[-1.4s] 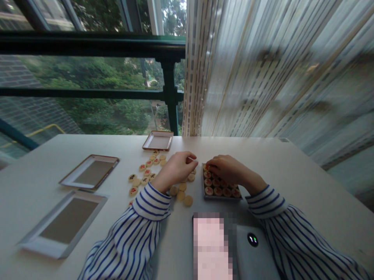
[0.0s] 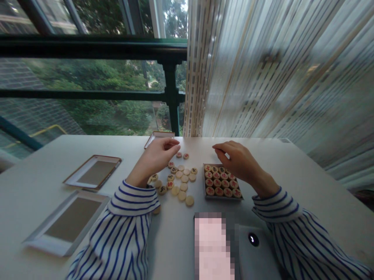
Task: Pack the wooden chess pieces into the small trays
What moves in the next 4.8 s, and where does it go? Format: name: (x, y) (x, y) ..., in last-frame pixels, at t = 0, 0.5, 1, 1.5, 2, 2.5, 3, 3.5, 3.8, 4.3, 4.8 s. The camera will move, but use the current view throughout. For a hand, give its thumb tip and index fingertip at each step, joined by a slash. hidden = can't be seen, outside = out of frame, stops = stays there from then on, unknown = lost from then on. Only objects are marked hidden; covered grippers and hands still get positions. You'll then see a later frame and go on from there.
round wooden chess piece with red character: (179, 155) (179, 155) (179, 155) (179, 155) (179, 154) (182, 145) (199, 148) (207, 154) (209, 158) (206, 160) (204, 158)
left hand: (181, 147)/(181, 146) (175, 143)/(174, 141) (166, 146)/(167, 145) (163, 148)/(165, 145) (163, 147)/(165, 144) (168, 145)/(171, 143) (183, 146)/(184, 144) (193, 151)/(194, 148) (198, 152)/(198, 150) (206, 157)/(206, 158) (203, 156)/(203, 154)
right hand: (218, 151)/(212, 149) (216, 153)/(210, 151) (206, 158)/(203, 155) (183, 156)/(183, 151) (179, 154)/(182, 154) (183, 148)/(183, 145) (199, 151)/(198, 147) (208, 158)/(205, 152) (210, 161)/(206, 154) (207, 165)/(205, 157) (207, 162)/(205, 153)

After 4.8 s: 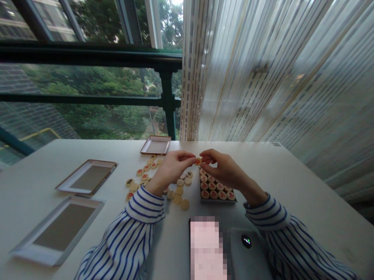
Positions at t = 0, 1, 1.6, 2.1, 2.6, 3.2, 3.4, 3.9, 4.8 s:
round wooden chess piece with red character: (198, 162) (200, 163) (199, 161) (201, 163) (200, 162) (202, 163) (207, 163) (213, 168) (212, 170)
right hand: (201, 165)/(199, 157) (203, 163)/(196, 160) (203, 160)/(200, 157) (204, 161)/(199, 160) (202, 166)/(197, 160) (204, 166)/(200, 161) (208, 166)/(205, 162) (213, 169)/(213, 169) (212, 171)/(213, 171)

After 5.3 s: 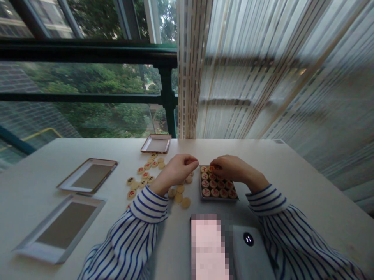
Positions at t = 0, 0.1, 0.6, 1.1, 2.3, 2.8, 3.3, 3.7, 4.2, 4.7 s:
left hand: (199, 162)/(199, 164) (199, 163)/(199, 164) (199, 163)/(198, 164) (199, 163)/(199, 164) (198, 161)/(197, 163) (182, 150)/(182, 151) (175, 146)/(175, 146) (165, 153)/(168, 151) (166, 165)/(171, 159) (168, 166)/(172, 163)
right hand: (213, 170)/(214, 170) (213, 170)/(214, 171) (213, 169)/(214, 171) (213, 169)/(213, 172) (215, 168)/(214, 170) (216, 154)/(212, 155) (214, 153)/(210, 153) (208, 158)/(204, 157) (189, 169)/(187, 167) (189, 169)/(187, 167)

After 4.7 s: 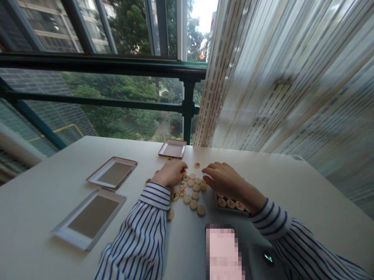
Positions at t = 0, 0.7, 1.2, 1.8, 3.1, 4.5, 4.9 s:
round wooden chess piece with red character: (183, 171) (187, 161) (202, 163) (222, 173) (235, 167) (237, 177) (236, 180)
left hand: (184, 171)/(187, 169) (188, 162)/(192, 158) (203, 165)/(206, 153) (223, 176)/(226, 167) (232, 165)/(231, 165) (220, 173)/(219, 171) (219, 174)/(218, 171)
right hand: (205, 177)/(203, 174) (212, 178)/(208, 173) (224, 173)/(220, 173) (227, 171)/(225, 173) (236, 171)/(231, 165) (238, 179)/(236, 179) (237, 181)/(238, 182)

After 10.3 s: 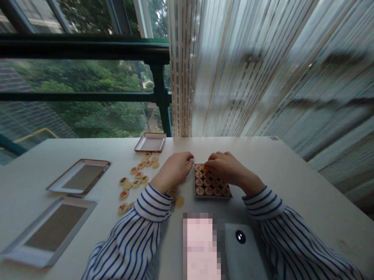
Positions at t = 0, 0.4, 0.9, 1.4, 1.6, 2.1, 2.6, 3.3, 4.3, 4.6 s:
round wooden chess piece with red character: hidden hidden hidden (177, 157) (177, 157) (177, 157) (177, 157) (178, 157) (193, 147) (207, 153)
left hand: (194, 161)/(194, 158) (194, 161)/(194, 158) (183, 150)/(184, 148) (162, 140)/(164, 137) (164, 140)/(166, 138) (171, 147)/(172, 144) (179, 156)/(178, 150) (179, 156)/(179, 152) (194, 149)/(194, 138) (207, 158)/(209, 144)
right hand: (208, 168)/(206, 168) (210, 169)/(207, 168) (220, 150)/(215, 148) (219, 143)/(211, 140) (217, 142)/(208, 137) (213, 146)/(205, 142) (208, 150)/(202, 147) (206, 151)/(201, 149) (218, 150)/(212, 147) (224, 155)/(219, 154)

